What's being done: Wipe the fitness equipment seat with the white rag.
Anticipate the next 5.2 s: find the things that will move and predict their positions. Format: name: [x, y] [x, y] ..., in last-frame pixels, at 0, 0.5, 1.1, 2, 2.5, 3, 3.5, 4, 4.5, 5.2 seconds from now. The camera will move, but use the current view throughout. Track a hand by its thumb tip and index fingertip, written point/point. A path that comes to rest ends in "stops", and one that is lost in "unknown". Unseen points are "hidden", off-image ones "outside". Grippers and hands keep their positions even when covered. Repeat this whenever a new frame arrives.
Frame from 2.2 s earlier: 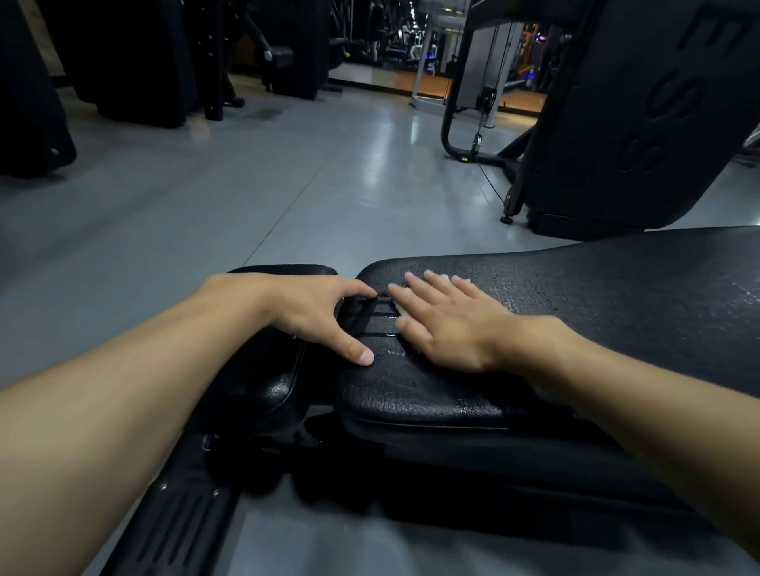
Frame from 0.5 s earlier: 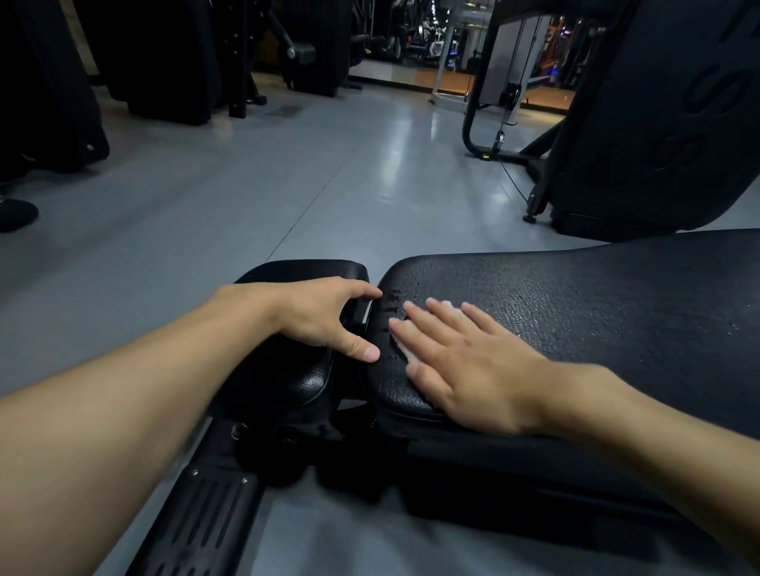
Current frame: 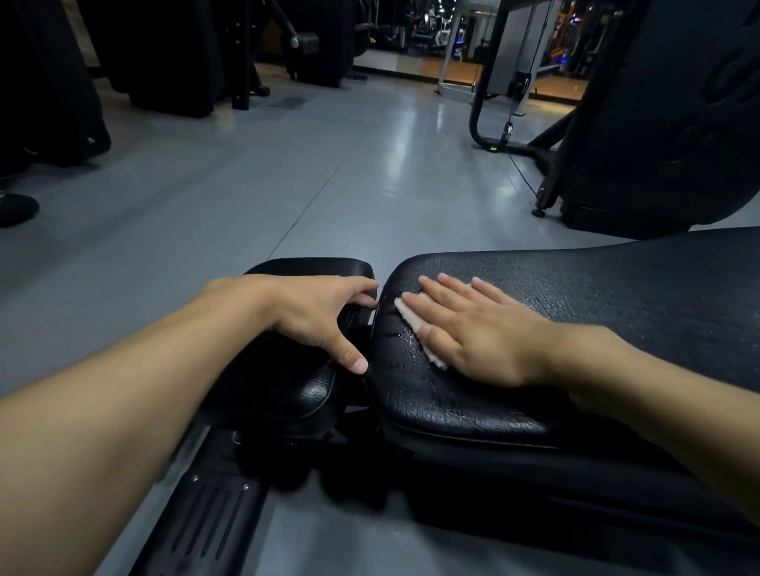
white rag: [427, 330] [410, 263] [405, 274] [397, 292] [436, 275] [612, 262] outside outside outside [535, 269]
left hand: [362, 370]/[376, 282] [368, 374]/[383, 281] [369, 394]/[371, 302] [351, 319]/[371, 283] [423, 290]/[423, 290] [616, 288]/[579, 262] outside outside outside/[721, 271] [488, 328]/[453, 281]
right hand: [417, 319]/[401, 285] [397, 263]/[395, 255] [378, 287]/[376, 269] [378, 281]/[379, 263] [431, 267]/[422, 246] [610, 247]/[591, 232] outside outside outside [530, 270]/[521, 244]

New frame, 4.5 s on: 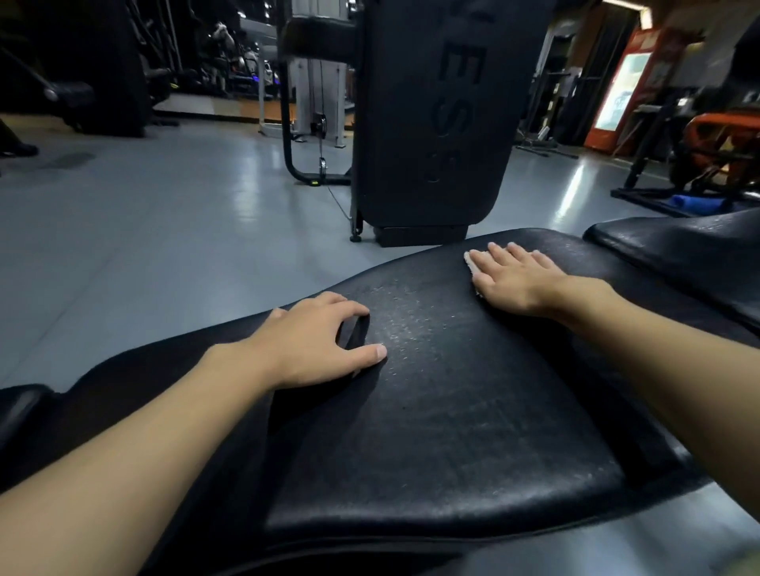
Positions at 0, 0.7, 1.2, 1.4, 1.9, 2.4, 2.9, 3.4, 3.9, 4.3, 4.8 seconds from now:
white rag: [484, 273] [234, 341] [55, 424] [54, 438] [274, 363] [476, 294] [591, 276] [509, 309] [266, 370] [139, 417] [58, 474]
left hand: [389, 346]/[372, 307] [122, 450]/[120, 389] [13, 543]/[19, 398] [5, 527]/[28, 395] [250, 441]/[244, 362] [477, 357]/[440, 303] [542, 338]/[500, 290] [412, 395]/[395, 332] [159, 488]/[180, 399] [20, 546]/[51, 426] outside
right hand: [476, 269]/[471, 247] [218, 348]/[224, 315] [8, 452]/[27, 405] [22, 458]/[35, 411] [259, 372]/[256, 331] [468, 298]/[456, 268] [583, 278]/[573, 252] [500, 313]/[492, 282] [245, 380]/[254, 337] [76, 447]/[117, 387] [42, 462]/[128, 377]

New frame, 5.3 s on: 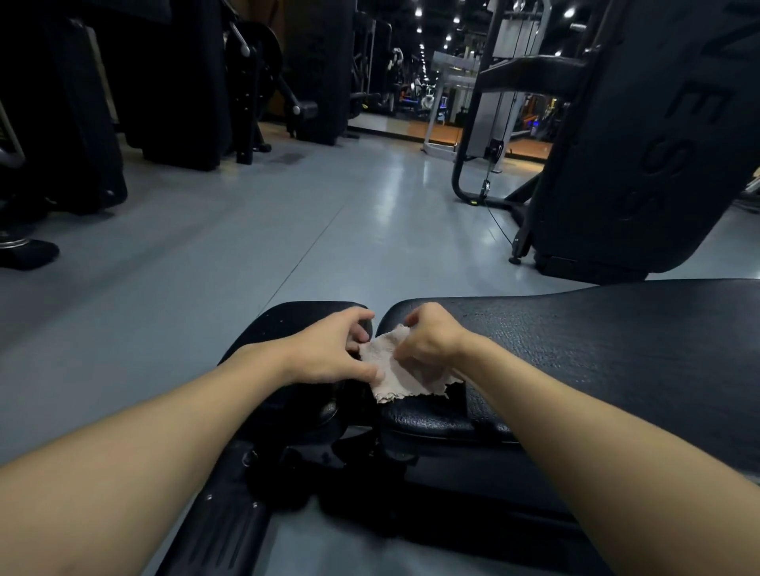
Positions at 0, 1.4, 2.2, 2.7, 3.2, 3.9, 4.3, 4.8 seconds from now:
white rag: [401, 365] [473, 344] outside outside outside [527, 359] [443, 371] [517, 373]
left hand: [381, 378]/[371, 314] [438, 396]/[426, 319] outside/[694, 340] outside [694, 408]/[669, 349] [428, 423]/[430, 347] [381, 441]/[376, 347] [489, 412]/[464, 339]
right hand: [389, 359]/[398, 339] [429, 351]/[417, 326] [753, 341]/[722, 320] outside outside [457, 363]/[467, 334] [378, 380]/[379, 351] [495, 379]/[471, 350]

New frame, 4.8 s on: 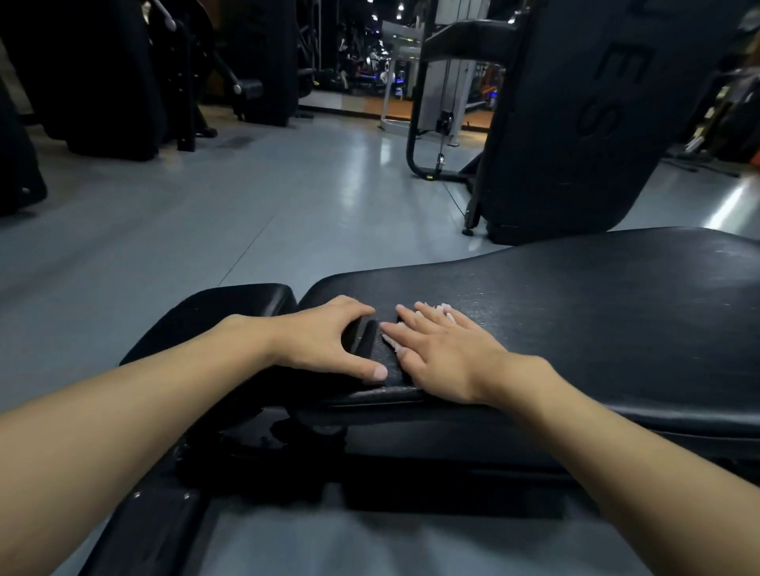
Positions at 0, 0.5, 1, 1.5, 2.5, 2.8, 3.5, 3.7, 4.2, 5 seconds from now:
white rag: [422, 335] [647, 308] outside outside outside outside [409, 368] [357, 375] [367, 387] [426, 396]
left hand: [388, 375]/[376, 308] [636, 354]/[599, 299] outside/[728, 296] [701, 345]/[686, 307] [693, 342]/[703, 336] outside [392, 319]/[433, 315] [348, 321]/[395, 317] [328, 330]/[365, 322] [427, 419]/[457, 359]
right hand: [398, 343]/[380, 317] [625, 314]/[598, 285] outside outside outside outside [394, 395]/[400, 348] [349, 400]/[344, 360] [367, 411]/[374, 365] [482, 346]/[466, 324]

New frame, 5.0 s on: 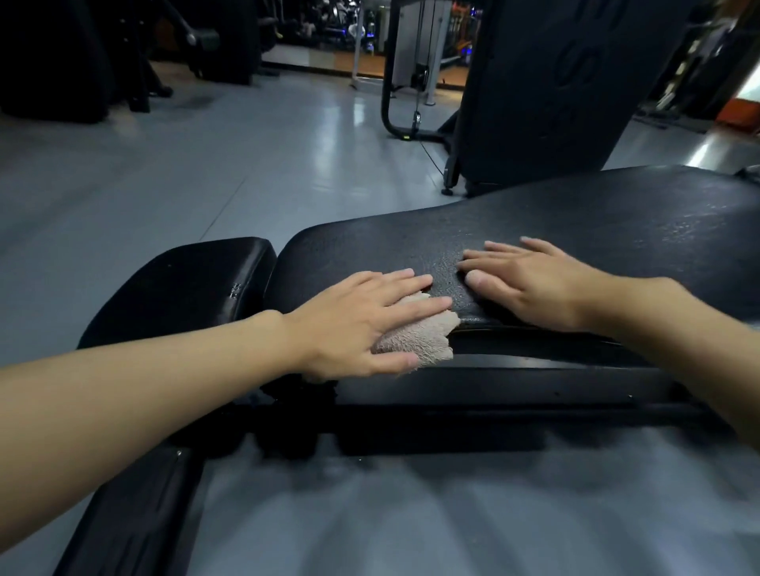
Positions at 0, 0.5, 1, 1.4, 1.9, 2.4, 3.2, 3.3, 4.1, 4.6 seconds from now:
white rag: [416, 333] [472, 322] [556, 323] [594, 329] [706, 339] outside outside outside [696, 335] [427, 326]
left hand: [418, 354]/[446, 295] [482, 344]/[510, 282] [574, 349]/[607, 284] [599, 359]/[638, 288] [728, 365]/[742, 278] outside outside outside [719, 366]/[701, 263] [443, 355]/[428, 272]
right hand: [471, 278]/[452, 264] [583, 245]/[542, 238] [664, 237]/[631, 227] [712, 239]/[670, 230] outside/[748, 234] outside outside outside outside/[676, 210] [452, 236]/[429, 237]

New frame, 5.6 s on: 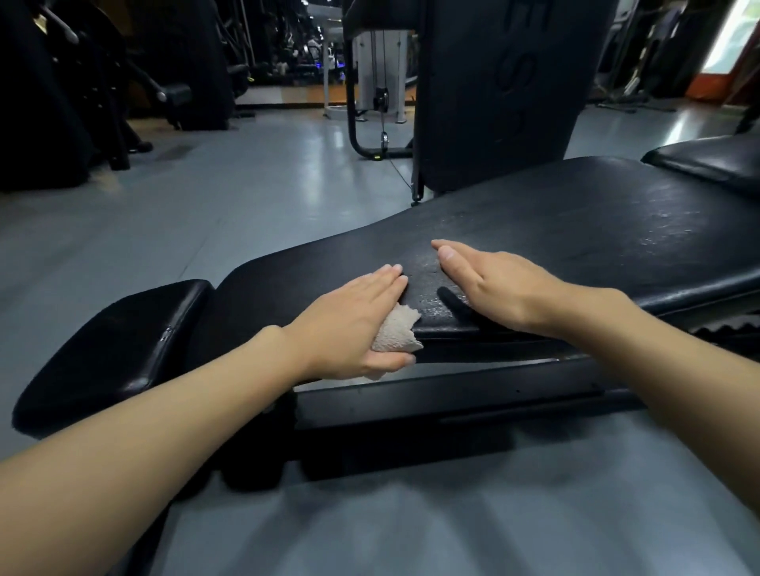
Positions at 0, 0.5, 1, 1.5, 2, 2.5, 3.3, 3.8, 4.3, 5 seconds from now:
white rag: [395, 330] [540, 322] [750, 280] outside [738, 225] [735, 207] [699, 191] [662, 182] [668, 192] [630, 179]
left hand: [416, 355]/[406, 267] [572, 354]/[548, 252] outside/[703, 239] outside/[712, 209] [715, 260]/[674, 199] [707, 264]/[656, 191] [690, 229]/[605, 192] [643, 258]/[600, 201] stops
right hand: [441, 246]/[429, 240] [615, 208]/[586, 209] outside outside [755, 235]/[751, 201] [748, 214]/[740, 199] [696, 203]/[714, 202] [670, 186]/[672, 190] [675, 188]/[668, 159] [635, 188]/[626, 180]

